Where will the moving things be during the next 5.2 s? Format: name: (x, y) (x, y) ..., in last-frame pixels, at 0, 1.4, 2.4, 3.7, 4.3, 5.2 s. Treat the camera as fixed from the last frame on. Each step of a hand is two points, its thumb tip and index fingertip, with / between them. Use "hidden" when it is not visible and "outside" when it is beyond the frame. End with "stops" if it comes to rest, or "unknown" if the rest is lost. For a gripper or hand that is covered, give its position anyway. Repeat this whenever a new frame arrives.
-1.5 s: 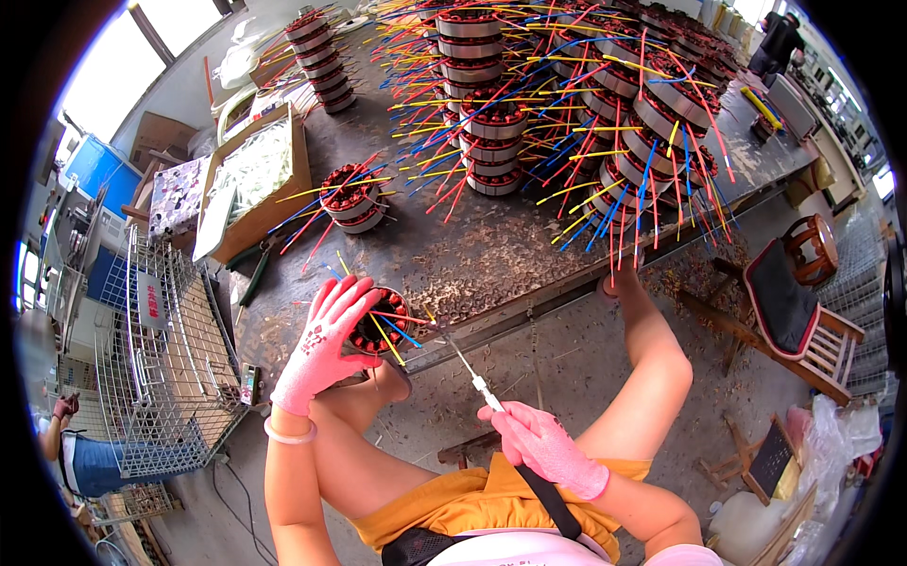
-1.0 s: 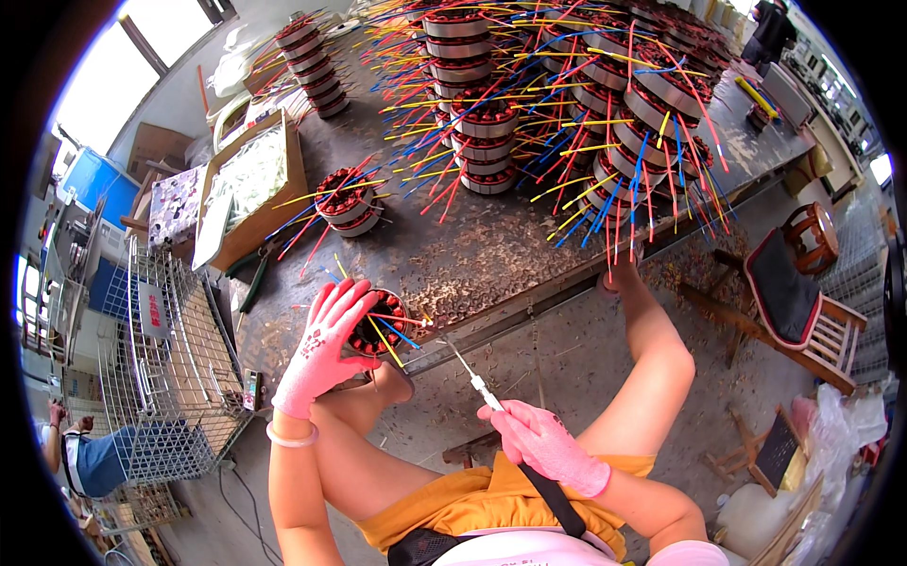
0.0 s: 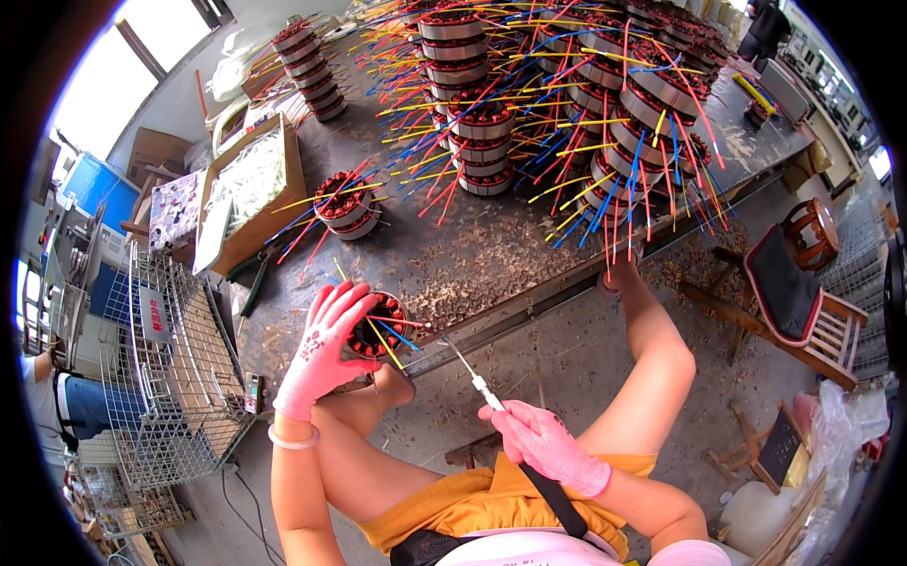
gas torch with black hose: (486, 392) (543, 384) (542, 385) (481, 391) stops
motor stator with colored wires: (373, 325) (380, 325) (385, 368) (371, 327) stops
left hand: (374, 370)/(374, 295) (393, 372)/(368, 270) (379, 437)/(381, 316) (380, 367)/(379, 295) stops
right hand: (496, 414)/(480, 416) (555, 409)/(531, 407) (553, 414)/(532, 408) (497, 415)/(481, 418) stops

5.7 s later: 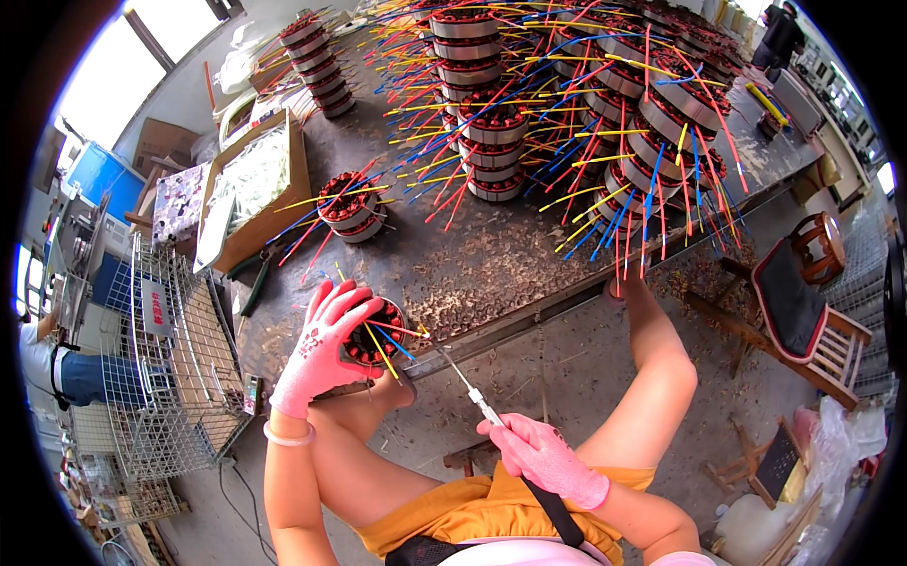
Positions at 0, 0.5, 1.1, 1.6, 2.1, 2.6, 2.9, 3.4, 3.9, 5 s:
gas torch with black hose: (480, 403) (481, 403) (544, 396) (558, 389) (550, 390) (554, 393) (570, 389) (586, 390) (554, 407) (526, 411)
motor stator with colored wires: (371, 334) (371, 333) (327, 284) (337, 185) (339, 189) (329, 187) stops
motor stator with colored wires: (493, 119) (493, 119) (493, 119) (493, 119) (493, 119) (493, 119) (493, 119) (482, 128) (388, 340) (352, 338)
left hand: (374, 373)/(380, 304) (374, 372)/(380, 303) (352, 327)/(330, 248) (353, 205)/(326, 156) (347, 210)/(330, 166) (327, 187)/(315, 148) (503, 147)/(469, 89) (516, 145)/(461, 82) (423, 365)/(383, 293) (363, 327)/(329, 264)
right hand: (493, 429)/(479, 431) (494, 430)/(479, 430) (553, 425)/(533, 422) (566, 418)/(544, 414) (560, 420)/(539, 417) (564, 423)/(542, 418) (579, 422)/(557, 418) (596, 421)/(574, 416) (570, 436)/(543, 430) (537, 442)/(514, 434)

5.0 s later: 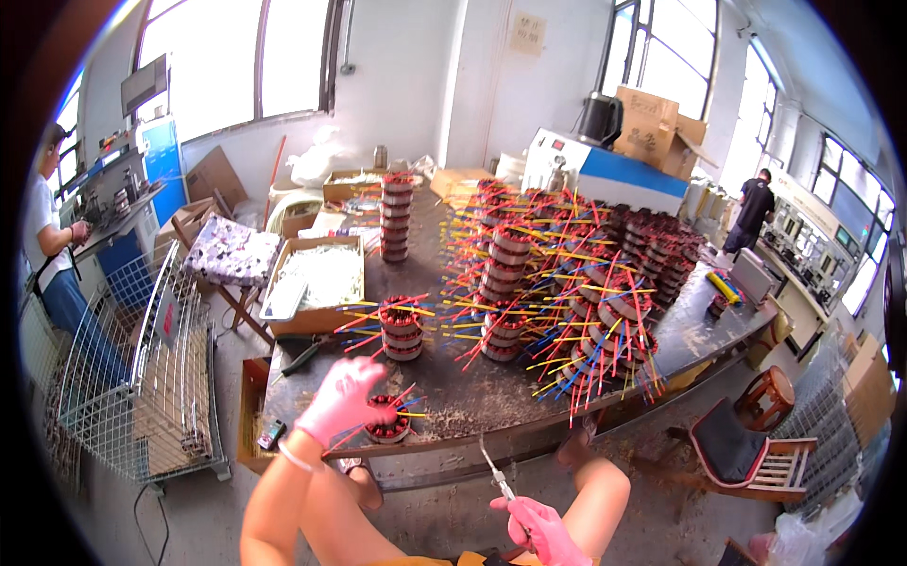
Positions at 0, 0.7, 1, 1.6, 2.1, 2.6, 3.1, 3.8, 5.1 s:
gas torch with black hose: (503, 484) (511, 473) (513, 474) (488, 492) (468, 498) stops
left hand: (390, 416)/(379, 366) (405, 341)/(395, 292) (407, 341)/(394, 292) (384, 448)/(384, 387) (392, 449)/(397, 390) stops
right hand: (510, 503)/(491, 503) (520, 490)/(502, 490) (520, 490)/(501, 491) (498, 511)/(483, 514) (477, 514)/(463, 517) stops

